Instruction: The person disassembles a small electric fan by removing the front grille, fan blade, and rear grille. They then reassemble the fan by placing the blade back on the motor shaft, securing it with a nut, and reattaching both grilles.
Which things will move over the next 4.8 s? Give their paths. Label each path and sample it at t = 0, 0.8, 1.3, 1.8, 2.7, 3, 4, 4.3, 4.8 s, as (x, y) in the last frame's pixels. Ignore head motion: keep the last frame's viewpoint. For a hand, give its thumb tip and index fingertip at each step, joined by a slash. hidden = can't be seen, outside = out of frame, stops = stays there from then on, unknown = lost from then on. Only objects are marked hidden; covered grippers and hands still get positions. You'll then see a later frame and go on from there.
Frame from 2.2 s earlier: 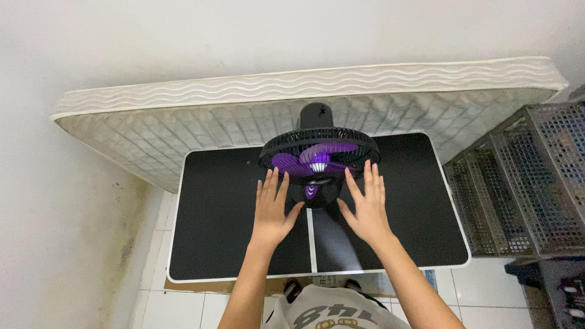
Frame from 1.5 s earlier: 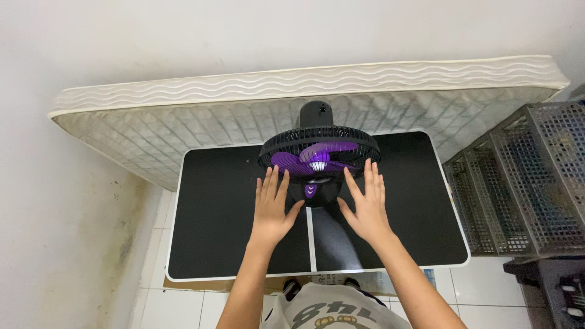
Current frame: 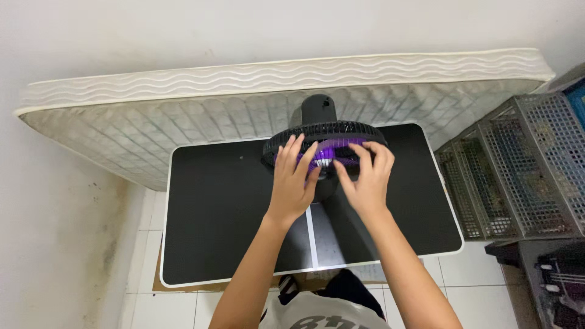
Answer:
left hand: (318, 169)/(315, 145) (325, 139)/(323, 127) (327, 134)/(323, 127) (330, 135)/(324, 129) (327, 138)/(322, 131) (327, 139)/(323, 131) (290, 143)/(289, 127) (293, 152)/(290, 130) (285, 153)/(274, 132)
right hand: (338, 165)/(353, 146) (336, 145)/(351, 148) (339, 148)/(352, 151) (340, 151)/(353, 155) (337, 155)/(357, 140) (336, 158)/(347, 143) (312, 177)/(337, 162) (319, 180)/(340, 165) (322, 169)/(344, 171)

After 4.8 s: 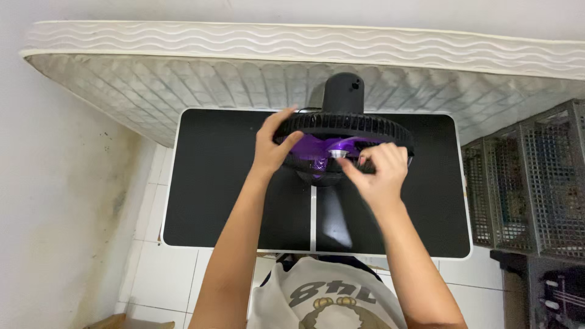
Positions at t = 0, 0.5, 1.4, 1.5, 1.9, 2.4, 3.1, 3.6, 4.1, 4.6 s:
black front fan grille: (338, 164) (332, 159) (339, 159) (340, 161) (338, 197) (318, 198) (323, 213) (260, 204) (223, 193) (222, 193)
black fan body with rear grille: (343, 123) (341, 119) (351, 118) (352, 117) (355, 116) (344, 117) stops
left hand: (300, 136)/(291, 111) (311, 171)/(275, 137) (317, 176)/(293, 157) (318, 179)/(295, 161) (322, 220)/(309, 205) (308, 224)/(297, 217) (321, 250)/(305, 235) (227, 241)/(236, 233) (206, 232)/(207, 226) (205, 230)/(206, 224)
right hand: (340, 160)/(364, 165) (367, 133)/(382, 113) (302, 131)/(301, 113) (303, 130)/(303, 112) (302, 120)/(313, 99) (326, 158)/(331, 154) (356, 204)/(354, 190) (308, 201)/(309, 182) (278, 196)/(277, 180) (279, 197)/(285, 185)

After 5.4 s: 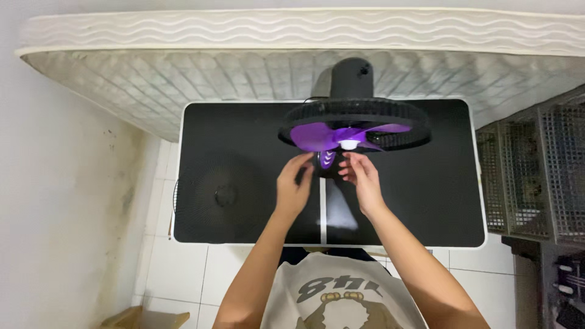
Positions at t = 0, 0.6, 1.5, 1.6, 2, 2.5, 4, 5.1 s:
left hand: (309, 168)/(308, 155) (326, 143)/(324, 142) (329, 143)/(329, 137) (329, 145)/(332, 131) (336, 146)/(335, 137) (331, 143)/(333, 132) stops
right hand: (353, 159)/(344, 157) (336, 149)/(331, 156) (339, 147)/(326, 151) (338, 146)/(325, 151) (343, 150)/(334, 156) (345, 148)/(328, 150) (354, 152)/(342, 157) (357, 149)/(342, 157)

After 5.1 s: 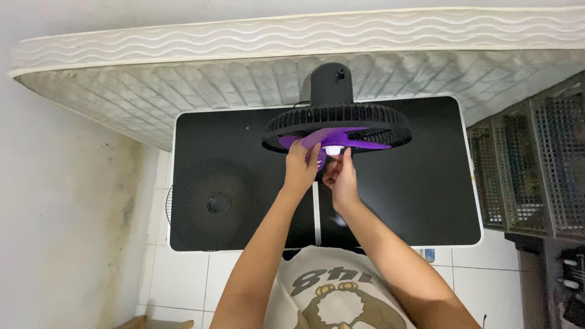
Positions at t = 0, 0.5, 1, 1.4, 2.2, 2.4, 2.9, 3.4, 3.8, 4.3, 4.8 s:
white blade nut: (334, 150) (334, 149) (334, 149) (332, 150) (333, 150) (332, 149) (333, 150) (333, 150) (333, 150) (330, 163) (303, 192)
left hand: (317, 145)/(318, 138) (317, 145)/(317, 139) (318, 146)/(318, 138) (317, 146)/(318, 138) (317, 145)/(318, 137) (317, 145)/(318, 139) (317, 146)/(318, 139) (317, 146)/(317, 138) (317, 146)/(318, 139) (318, 146)/(319, 138) (273, 191)/(270, 189)
right hand: (346, 150)/(332, 159) (343, 152)/(329, 158) (341, 151)/(324, 158) (342, 156)/(323, 161) (346, 153)/(330, 159) (341, 151)/(324, 156) (339, 151)/(324, 160) (337, 148)/(329, 158) (339, 149)/(328, 156) (335, 162)/(318, 170) (303, 197)/(305, 194)

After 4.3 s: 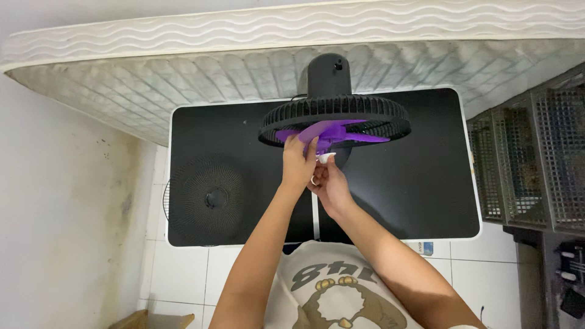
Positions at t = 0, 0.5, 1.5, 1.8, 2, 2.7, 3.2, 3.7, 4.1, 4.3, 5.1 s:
purple fan blade: (333, 133) (338, 137) (338, 137) (338, 137) (338, 137) (338, 137) (324, 138) (326, 145) (329, 151) (327, 159) (224, 211)
white blade nut: (326, 158) (300, 187) (224, 168) (230, 166) (229, 184) (229, 184) (229, 184) (229, 184) (229, 184) (229, 184) hidden
left hand: (315, 140)/(315, 132) (269, 186)/(266, 185) (220, 235)/(203, 230) (218, 229)/(194, 226) (226, 219)/(208, 211) (314, 163)/(308, 149) (319, 151)/(311, 132) (324, 155)/(317, 136) (326, 161)/(320, 145) (324, 168)/(319, 155) (220, 225)/(213, 211)
right hand: (332, 157)/(315, 166) (300, 192)/(302, 190) (234, 174)/(232, 166) (239, 173)/(239, 165) (256, 185)/(256, 178) (342, 161)/(359, 142) (327, 155)/(338, 131) (330, 157)/(342, 137) (333, 162)/(339, 145) (332, 170)/(333, 155) (273, 192)/(267, 190)

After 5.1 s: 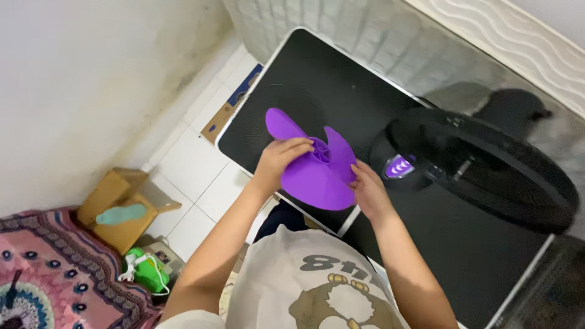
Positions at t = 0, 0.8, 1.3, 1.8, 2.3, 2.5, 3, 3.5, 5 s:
purple fan blade: (318, 154) (265, 124) (272, 130) (276, 127) stops
black fan body with rear grille: (484, 151) (484, 151) (484, 151) (484, 151) (484, 151) (484, 151) (465, 138) (469, 137) (473, 135)
left hand: (305, 163)/(310, 147) (248, 156)/(247, 151) (257, 165)/(248, 155) (274, 140)/(272, 138) (348, 128)/(346, 119) (375, 123)/(371, 99) (436, 127)/(447, 96) (446, 131)/(464, 109) (443, 134)/(461, 111)
right hand: (353, 165)/(344, 158) (307, 139)/(308, 135) (307, 150)/(321, 142) (335, 159)/(334, 156) (412, 184)/(408, 202) (450, 203)/(448, 219) (440, 151)/(432, 151) (444, 141)/(440, 151) (474, 160)/(456, 151)

